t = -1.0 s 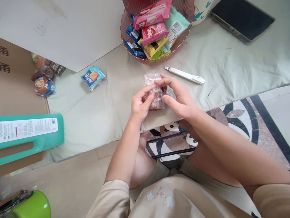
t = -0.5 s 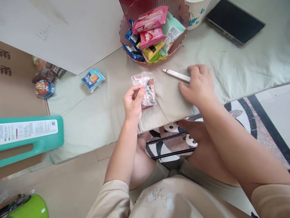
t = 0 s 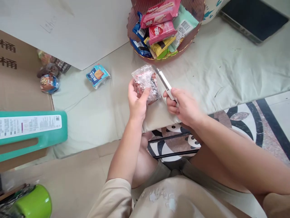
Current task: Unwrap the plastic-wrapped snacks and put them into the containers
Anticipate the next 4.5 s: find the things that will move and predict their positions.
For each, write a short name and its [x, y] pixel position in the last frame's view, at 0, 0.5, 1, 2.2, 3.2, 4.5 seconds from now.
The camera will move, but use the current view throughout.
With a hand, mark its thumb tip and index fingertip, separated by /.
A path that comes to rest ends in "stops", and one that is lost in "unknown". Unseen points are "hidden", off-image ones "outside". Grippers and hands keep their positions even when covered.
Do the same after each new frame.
white utility knife: [167, 86] [159, 95] [158, 94] [183, 79] [192, 76] [192, 76]
brown and pink snack packets: [147, 87] [150, 87] [146, 85] [145, 89] [157, 95] [153, 94]
clear plastic wrap sheet: [146, 82] [149, 80] [145, 79] [143, 82] [160, 94] [151, 95]
left hand: [149, 88]/[137, 77] [153, 88]/[145, 76] [146, 86]/[141, 76] [137, 90]/[145, 79] [144, 96]/[144, 95] [135, 89]/[132, 93]
right hand: [167, 89]/[166, 98] [160, 95]/[159, 103] [159, 97]/[159, 105] [183, 82]/[182, 83] [179, 91]/[178, 87] [171, 93]/[168, 99]

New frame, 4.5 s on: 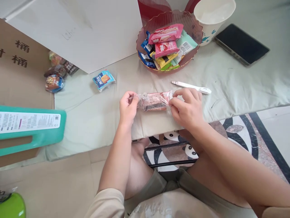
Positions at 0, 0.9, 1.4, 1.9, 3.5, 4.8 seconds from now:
brown and pink snack packets: [155, 101] [160, 104] [160, 104] [159, 110] hidden [175, 60]
clear plastic wrap sheet: [153, 101] [150, 104] [159, 104] hidden [142, 98] [157, 108]
left hand: [139, 95]/[136, 98] [130, 90]/[128, 94] [148, 99]/[144, 103] unknown
right hand: [172, 101]/[169, 106] [180, 102]/[172, 108] [161, 115]/[154, 114] [162, 121]/[164, 124] unknown

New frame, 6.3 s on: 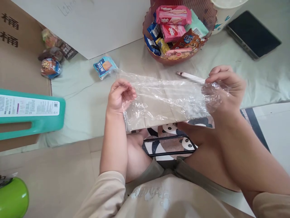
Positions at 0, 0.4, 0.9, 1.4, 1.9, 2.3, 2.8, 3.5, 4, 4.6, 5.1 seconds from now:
clear plastic wrap sheet: [169, 102] [164, 104] [166, 103] [164, 103] [157, 102] [164, 115] [167, 108] [168, 81] [168, 97] [166, 98] [165, 94]
left hand: [129, 82]/[127, 87] [122, 85]/[123, 94] [134, 83]/[137, 92] [135, 88]/[132, 89] [135, 94]/[133, 83] [141, 102]/[144, 83] [137, 86]/[136, 79] [161, 89]/[161, 87] [161, 97]/[159, 98] [159, 94]/[153, 88] [152, 88]/[147, 78]
right hand: [202, 81]/[206, 80] [191, 87]/[196, 90] [186, 91]/[196, 72] [192, 98]/[197, 99] [177, 109]/[181, 114] [184, 95]/[184, 91] [166, 109]/[166, 107] [170, 94]/[172, 90] [176, 88]/[178, 92] [177, 89]/[182, 82] [175, 93]/[180, 80]

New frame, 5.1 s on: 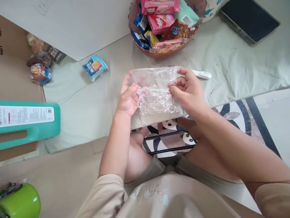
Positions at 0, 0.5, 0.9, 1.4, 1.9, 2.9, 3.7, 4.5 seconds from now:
clear plastic wrap sheet: [157, 91] [160, 89] [158, 95] [164, 84] [162, 91] outside hidden hidden
black smartphone: [249, 19] [249, 19] [249, 19] [249, 19] [249, 19] [249, 19] [249, 19] [247, 26]
left hand: [143, 86]/[138, 75] [150, 90]/[150, 88] [138, 82]/[142, 93] [145, 82]/[138, 76] [162, 82]/[166, 80] outside outside [232, 36]/[256, 15]
right hand: [168, 89]/[172, 75] [166, 85]/[169, 84] [175, 80]/[174, 90] [167, 89]/[173, 90] [166, 87]/[164, 87] [239, 42]/[243, 42] [247, 34]/[249, 35] [238, 37]/[240, 37]

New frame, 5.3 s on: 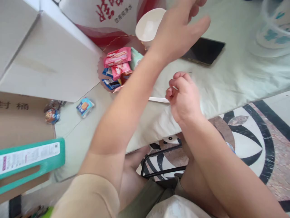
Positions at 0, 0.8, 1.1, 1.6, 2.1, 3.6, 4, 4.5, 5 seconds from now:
white utility knife: [159, 100] [159, 100] [159, 100] [159, 100] [159, 100] [126, 134] [122, 136] [127, 129] [140, 113]
blue and red-white snack packets: [85, 107] [85, 107] [85, 112] [122, 119] [122, 112] [118, 121] [111, 122] [90, 124] [120, 122]
clear plastic wrap sheet: [86, 108] [86, 108] [86, 113] [123, 119] [122, 111] [120, 120] [112, 120] [90, 123] [120, 121]
left hand: [193, 11]/[207, 12] [77, 138]/[78, 151] [76, 139]/[79, 150] [104, 135]/[107, 128] [113, 117]/[116, 111] [114, 123]/[118, 112] [100, 121]/[108, 112] [75, 124]/[84, 117] [103, 120]/[114, 112]
right hand: [171, 82]/[177, 79] [98, 125]/[91, 121] [90, 116]/[80, 112] [119, 129]/[111, 113] [147, 108]/[145, 98] [126, 127]/[128, 138] [124, 133]/[127, 143] [129, 130]/[133, 134] [142, 114]/[140, 106]

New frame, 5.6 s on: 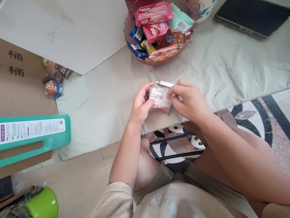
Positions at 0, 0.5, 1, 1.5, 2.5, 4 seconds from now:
clear plastic wrap sheet: [159, 97] [168, 98] [159, 96] [150, 97] [147, 97] [151, 113]
left hand: [155, 101]/[154, 85] [158, 102]/[154, 92] [158, 100]/[157, 97] [137, 94]/[133, 92] [130, 92]/[128, 92] [143, 112]/[135, 100]
right hand: [175, 98]/[166, 98] [190, 86]/[180, 92] [171, 99]/[166, 90] [178, 92]/[170, 92] [179, 94]/[172, 95] [172, 101]/[166, 78]

